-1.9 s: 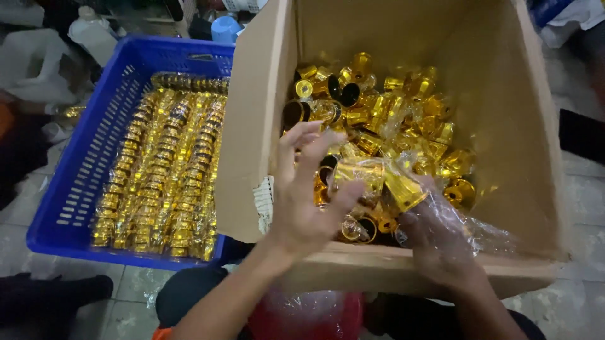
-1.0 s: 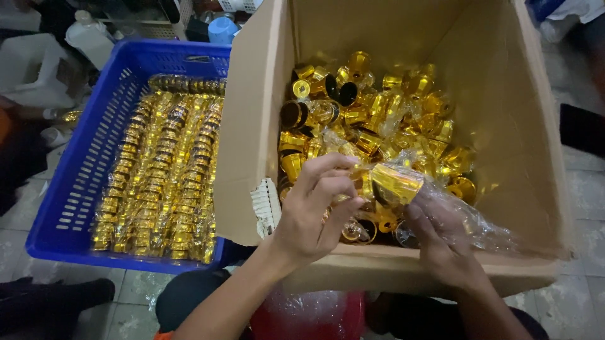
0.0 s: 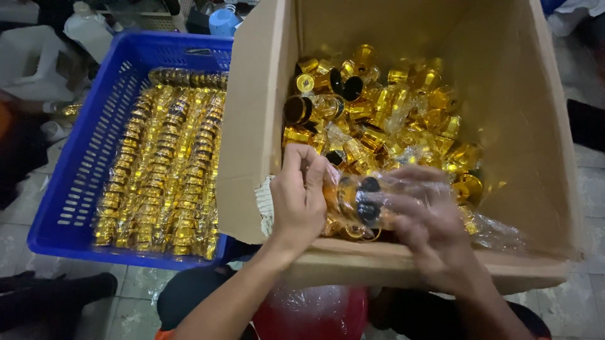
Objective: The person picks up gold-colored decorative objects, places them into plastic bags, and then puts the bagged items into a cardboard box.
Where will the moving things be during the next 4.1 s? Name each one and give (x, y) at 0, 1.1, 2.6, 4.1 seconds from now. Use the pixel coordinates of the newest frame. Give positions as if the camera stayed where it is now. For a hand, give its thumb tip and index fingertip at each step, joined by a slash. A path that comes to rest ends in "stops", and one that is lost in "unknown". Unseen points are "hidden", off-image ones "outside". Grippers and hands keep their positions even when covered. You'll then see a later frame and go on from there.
stack of gold cups in clear plastic sleeve: (340, 196) (361, 217) (359, 216) (348, 192)
gold cup with black base: (361, 198) (382, 217) hidden (360, 185)
left hand: (319, 158)/(322, 167) (372, 213)/(383, 201) (374, 205)/(373, 202) (369, 218)/(363, 168)
right hand: (396, 221)/(377, 202) (413, 212)/(397, 199) (377, 229)/(367, 218) (391, 221)/(389, 192)

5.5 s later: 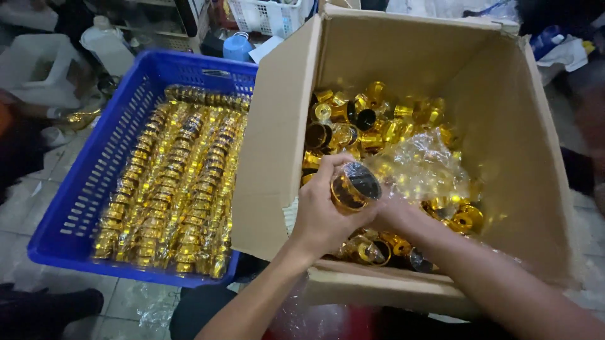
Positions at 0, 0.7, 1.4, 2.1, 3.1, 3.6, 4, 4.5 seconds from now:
stack of gold cups in clear plastic sleeve: (351, 190) (367, 198) (368, 202) (367, 201) (380, 206) (381, 216) stops
gold cup with black base: (357, 184) (370, 196) (371, 200) (370, 197) (375, 203) (379, 214) stops
gold cup with black base: hidden (491, 218) (496, 215) (469, 211) (449, 199) (432, 216) (433, 210) (423, 217)
left hand: (390, 205)/(359, 165) (376, 217)/(372, 178) (371, 222)/(372, 183) (373, 218)/(371, 179) (392, 225)/(377, 192) (394, 240)/(382, 200) (406, 236)/(377, 201) (391, 240)/(381, 202)
right hand: (377, 182)/(374, 179) (459, 221)/(458, 206) (476, 212)/(473, 198) (473, 219)/(478, 228) (458, 246)/(434, 204) (419, 252)/(417, 228) (439, 234)/(419, 224) (411, 251)/(409, 222)

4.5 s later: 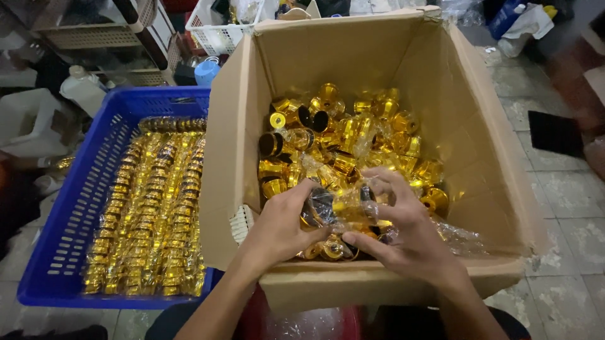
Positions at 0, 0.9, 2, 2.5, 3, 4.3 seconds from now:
stack of gold cups in clear plastic sleeve: (320, 209) (287, 214) (302, 200) (323, 210) (324, 223) (314, 213)
gold cup with black base: (354, 203) hidden (338, 201) (345, 204) (337, 223) (326, 209)
left hand: (335, 230)/(323, 195) (354, 219)/(351, 227) (306, 203)/(299, 168) (334, 222)/(324, 185) (349, 248)/(340, 199) (322, 236)/(334, 194)
right hand: (348, 238)/(342, 210) (327, 257)/(328, 226) (340, 231)/(337, 225) (342, 230)/(336, 218) (348, 223)/(343, 213) (375, 222)/(376, 223)

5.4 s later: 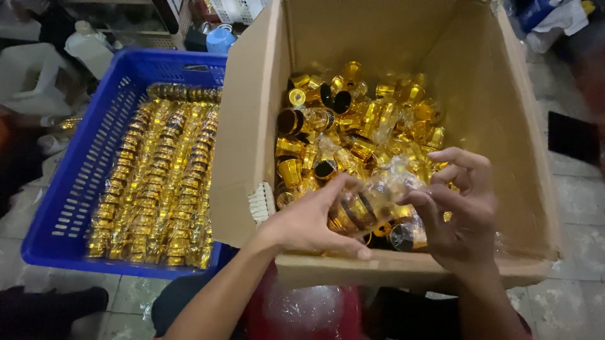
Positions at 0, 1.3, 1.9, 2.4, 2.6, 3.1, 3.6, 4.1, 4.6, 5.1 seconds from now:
stack of gold cups in clear plastic sleeve: (355, 211) (344, 194) (341, 193) (347, 195) (348, 197) (355, 211) (350, 193) (349, 192) (351, 194) (344, 200)
gold cup with black base: (365, 206) (350, 190) (347, 190) hidden hidden hidden hidden hidden hidden hidden
gold cup with black base: (291, 121) hidden (474, 105) (437, 173) (469, 172) (433, 174) (466, 167) (428, 188) (411, 178) (396, 180)
left hand: (367, 250)/(363, 195) (353, 215)/(352, 177) (351, 216)/(344, 175) (345, 222)/(343, 174) (350, 224)/(347, 177) (347, 238)/(354, 200) (346, 221)/(344, 174) (346, 219)/(342, 175) (347, 222)/(347, 178) (354, 228)/(354, 184)
right hand: (412, 195)/(405, 197) (325, 117)/(330, 117) (490, 123)/(484, 130) (449, 184)/(444, 141) (475, 171)/(457, 157) (410, 191)/(408, 178) (472, 170)/(496, 134) (435, 176)/(430, 187) (437, 181)/(401, 191) (393, 204)/(389, 201)

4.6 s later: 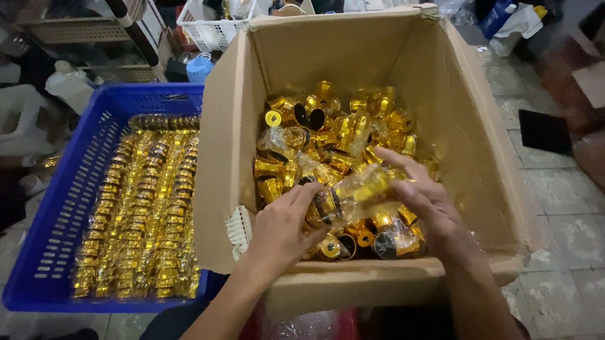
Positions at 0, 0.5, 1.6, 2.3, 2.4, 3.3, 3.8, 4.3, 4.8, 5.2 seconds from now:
stack of gold cups in clear plastic sleeve: (327, 206) (320, 212) (320, 210) (323, 205) (323, 206) (269, 170) (259, 169) (267, 173) (319, 187) (320, 195)
gold cup with black base: (371, 186) (360, 190) (351, 192) (339, 198) (337, 200) (268, 158) (257, 156) (267, 160) hidden hidden
gold cup with black base: (317, 119) (317, 119) (317, 119) (317, 119) (317, 119) (317, 119) (317, 119) (336, 115) (415, 142) (391, 161)
left hand: (328, 234)/(324, 190) (332, 239)/(329, 196) (339, 235)/(321, 205) (327, 233)/(321, 192) (327, 233)/(321, 192) (284, 187)/(263, 150) (271, 179)/(268, 161) (287, 184)/(278, 170) (329, 207)/(308, 166) (328, 223)/(313, 181)
right hand: (400, 187)/(371, 199) (364, 212)/(361, 209) (363, 225)/(351, 204) (361, 223)/(357, 209) (356, 224)/(351, 215) (420, 163)/(408, 164) (334, 128)/(327, 130) (345, 121)/(343, 123) (429, 153)/(426, 149) (410, 172)/(401, 171)

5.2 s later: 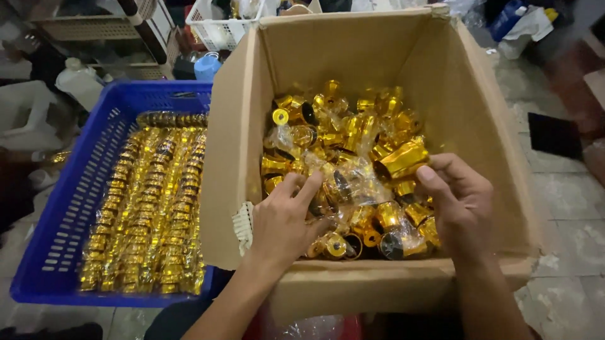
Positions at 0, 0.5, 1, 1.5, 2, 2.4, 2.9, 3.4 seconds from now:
stack of gold cups in clear plastic sleeve: (329, 194) (335, 202) (338, 206) (334, 202) (336, 207) (334, 213) (313, 205) (305, 212)
gold cup with black base: (402, 160) (367, 197) (359, 197) (351, 190) (347, 196) (345, 202) (326, 185) (317, 182)
left hand: (336, 222)/(322, 179) (339, 225)/(329, 186) (348, 229)/(336, 188) (347, 233)/(335, 195) (334, 244)/(336, 180) (344, 243)/(342, 182) (327, 211)/(319, 172) (321, 190)/(317, 177)
right hand: (421, 171)/(412, 169) (388, 185)/(374, 208) (364, 223)/(343, 206) (373, 199)/(372, 194) (370, 187)/(363, 187) (368, 189)/(359, 191) (369, 196)/(362, 179) (332, 231)/(325, 192)

